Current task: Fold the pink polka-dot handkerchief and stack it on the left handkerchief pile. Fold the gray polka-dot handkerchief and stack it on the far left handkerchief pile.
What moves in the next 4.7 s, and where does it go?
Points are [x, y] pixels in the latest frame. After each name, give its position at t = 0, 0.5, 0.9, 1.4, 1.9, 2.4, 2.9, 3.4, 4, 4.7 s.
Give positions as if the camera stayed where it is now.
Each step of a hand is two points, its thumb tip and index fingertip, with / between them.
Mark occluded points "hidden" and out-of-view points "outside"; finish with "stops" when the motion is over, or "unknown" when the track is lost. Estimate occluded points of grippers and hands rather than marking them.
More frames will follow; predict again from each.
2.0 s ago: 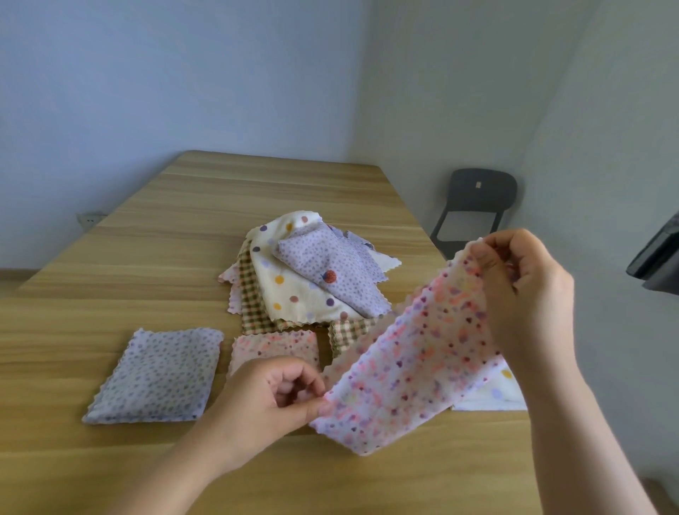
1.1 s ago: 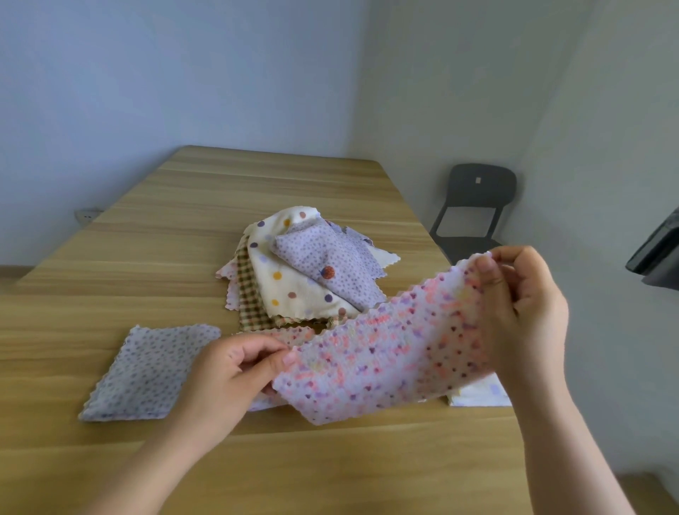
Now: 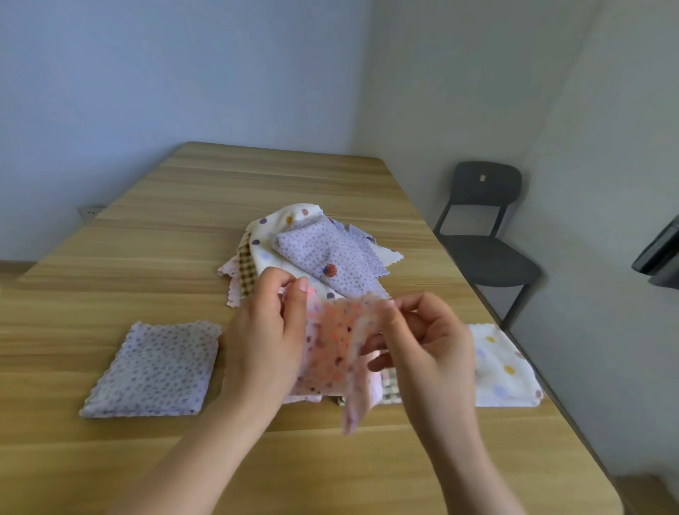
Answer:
pink polka-dot handkerchief: [339, 348] [334, 354] [339, 364] [318, 333] [266, 346] [268, 354] [263, 361] stops
gray-lavender polka-dot handkerchief: [330, 257] [330, 257] [330, 257] [330, 257] [330, 257] [330, 257] [330, 257] [327, 253] [339, 237] [343, 369]
left hand: [300, 280]/[298, 297] [334, 298]/[300, 343] [332, 296]/[326, 328] [268, 278]/[291, 277] [226, 311]/[228, 341] [234, 318]/[236, 327] [243, 321]/[226, 297] [298, 273]/[299, 258] [318, 237]/[313, 243] [317, 288]/[316, 294]
right hand: [384, 305]/[385, 324] [361, 304]/[362, 322] [356, 309]/[327, 307] [372, 298]/[357, 320] [308, 320]/[314, 339] [311, 330]/[320, 324] [309, 334]/[316, 327] [344, 287]/[346, 279] [358, 253]/[357, 254] [375, 299]/[376, 303]

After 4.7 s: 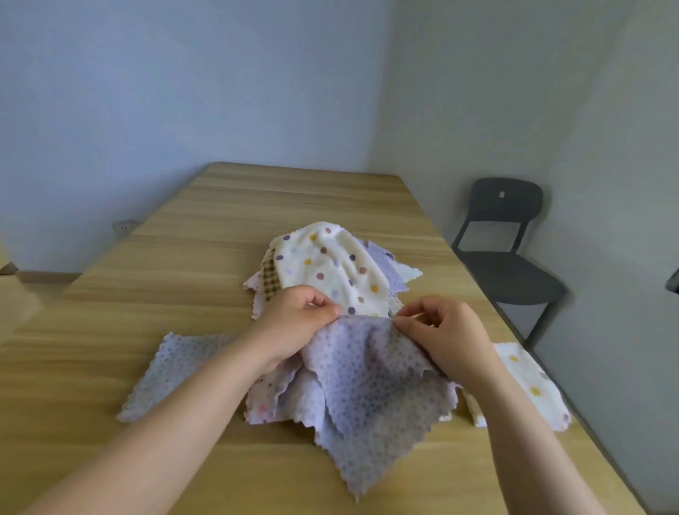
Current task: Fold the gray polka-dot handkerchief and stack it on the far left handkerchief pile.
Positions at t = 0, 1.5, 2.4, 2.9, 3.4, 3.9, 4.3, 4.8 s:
gray-lavender polka-dot handkerchief: [366, 388] [357, 418] [357, 385] [347, 368] [355, 387] [355, 389] [355, 390] [345, 386]
left hand: [341, 306]/[339, 313] [353, 385]/[335, 333] [320, 307]/[326, 324] [316, 279]/[298, 314] [340, 300]/[344, 327] [341, 315]/[358, 320] [347, 310]/[348, 350] [327, 292]/[311, 322]
right hand: [397, 318]/[398, 323] [367, 327]/[360, 330] [438, 312]/[436, 308] [421, 324]/[402, 288] [380, 325]/[402, 329] [355, 314]/[370, 310] [368, 315]/[372, 321] [378, 315]/[390, 324]

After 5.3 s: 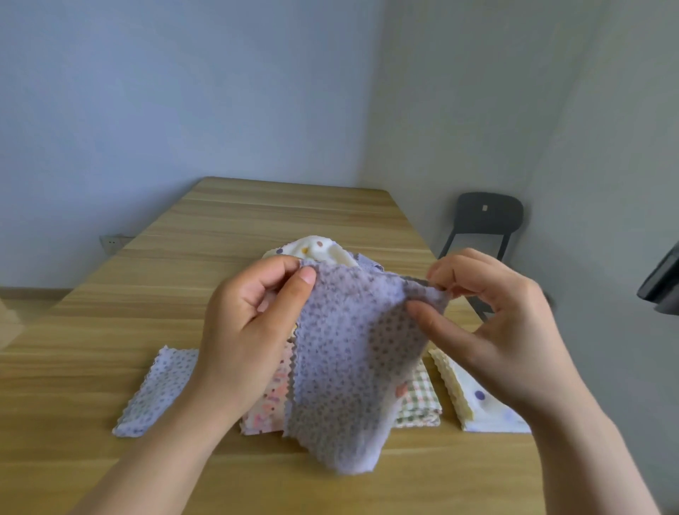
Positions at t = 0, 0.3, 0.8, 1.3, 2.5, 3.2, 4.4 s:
gray-lavender polka-dot handkerchief: [352, 361] [357, 355] [363, 356] [381, 371] [404, 362] [413, 348] [410, 364]
left hand: [312, 270]/[308, 301] [315, 254]/[315, 281] [330, 258]/[335, 268] [364, 262]/[366, 258] [368, 373]/[357, 361] [338, 366]/[333, 373] [303, 362]/[306, 356]
right hand: [412, 305]/[430, 307] [425, 289]/[443, 302] [437, 286]/[457, 300] [463, 292]/[473, 297] [426, 259]/[430, 268] [466, 259]/[464, 266] [504, 287]/[502, 293]

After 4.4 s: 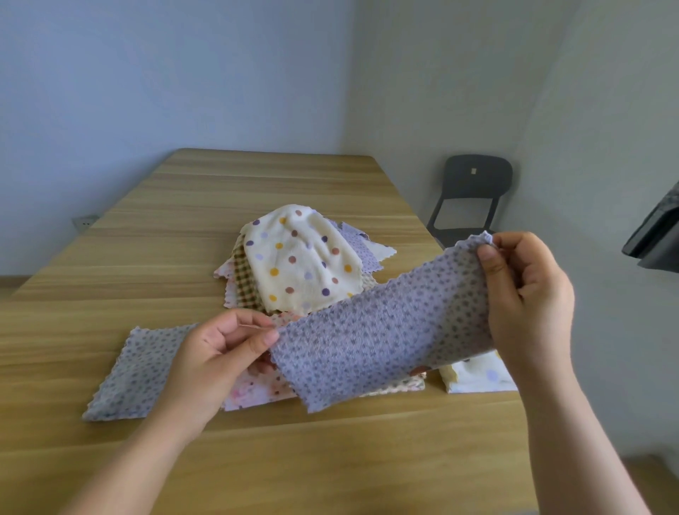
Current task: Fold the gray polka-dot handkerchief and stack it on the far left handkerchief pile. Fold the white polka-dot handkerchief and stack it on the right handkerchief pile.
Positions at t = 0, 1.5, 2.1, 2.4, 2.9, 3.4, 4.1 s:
gray-lavender polka-dot handkerchief: [388, 331] [332, 329] [316, 336] [295, 330] [201, 335] [130, 350] [157, 371]
left hand: [277, 335]/[280, 329] [328, 296]/[328, 283] [302, 292]/[308, 305] [256, 282]/[280, 281] [189, 307]/[200, 321] [119, 325]/[121, 306] [186, 305]/[197, 296]
right hand: [486, 246]/[484, 252] [354, 292]/[355, 307] [368, 313]/[337, 297] [341, 298]/[325, 325] [273, 291]/[276, 312] [203, 312]/[209, 329] [267, 302]/[263, 303]

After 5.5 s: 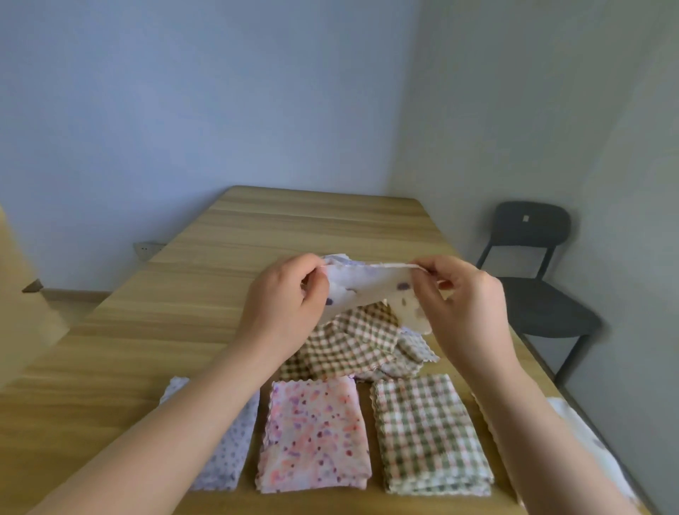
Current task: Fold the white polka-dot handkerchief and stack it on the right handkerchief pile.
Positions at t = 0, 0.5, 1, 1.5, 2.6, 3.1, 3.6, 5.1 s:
white polka-dot handkerchief: [369, 289] [409, 369] [395, 416] [358, 425] [358, 464] [359, 465] [340, 433] [389, 471]
left hand: [318, 268]/[323, 280] [317, 233]/[317, 259] [298, 271]/[276, 320] [341, 301]/[340, 323] [368, 344]/[393, 358] [375, 354]/[388, 371] [316, 305]/[329, 316] [398, 338]/[424, 338]
right hand: [418, 271]/[406, 270] [511, 222]/[497, 224] [515, 322]/[511, 322] [450, 347]/[435, 337] [375, 353]/[384, 355] [376, 350]/[384, 354] [437, 346]/[437, 337] [431, 343]/[419, 329]

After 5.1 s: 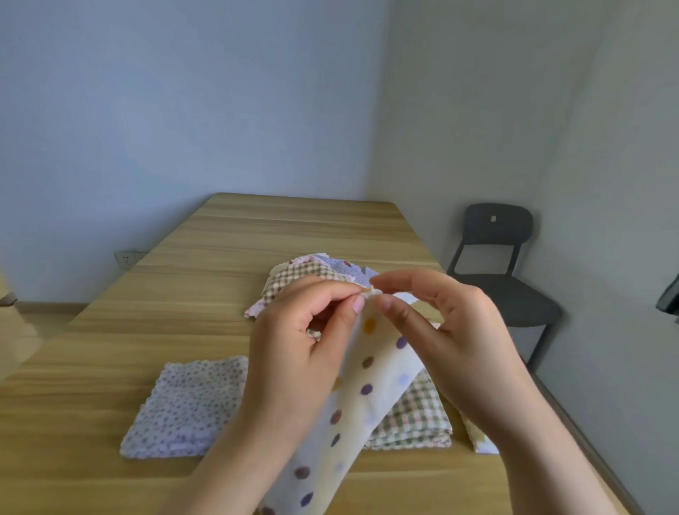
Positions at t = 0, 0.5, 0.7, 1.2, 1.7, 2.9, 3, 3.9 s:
white polka-dot handkerchief: [350, 398] [349, 387] [355, 387] [379, 385] [389, 383] [399, 387] [403, 387] [397, 363]
left hand: [354, 296]/[372, 294] [354, 334]/[343, 341] [360, 350]/[350, 355] [359, 393]/[355, 395] [363, 403]/[340, 410] [358, 413]/[342, 411] [356, 420]/[336, 429] [302, 369]/[314, 361]
right hand: [377, 296]/[369, 287] [382, 282]/[379, 287] [385, 281]/[382, 287] [411, 267]/[407, 277] [434, 266]/[428, 276] [462, 276]/[455, 282] [465, 277]/[459, 282] [491, 278]/[482, 287]

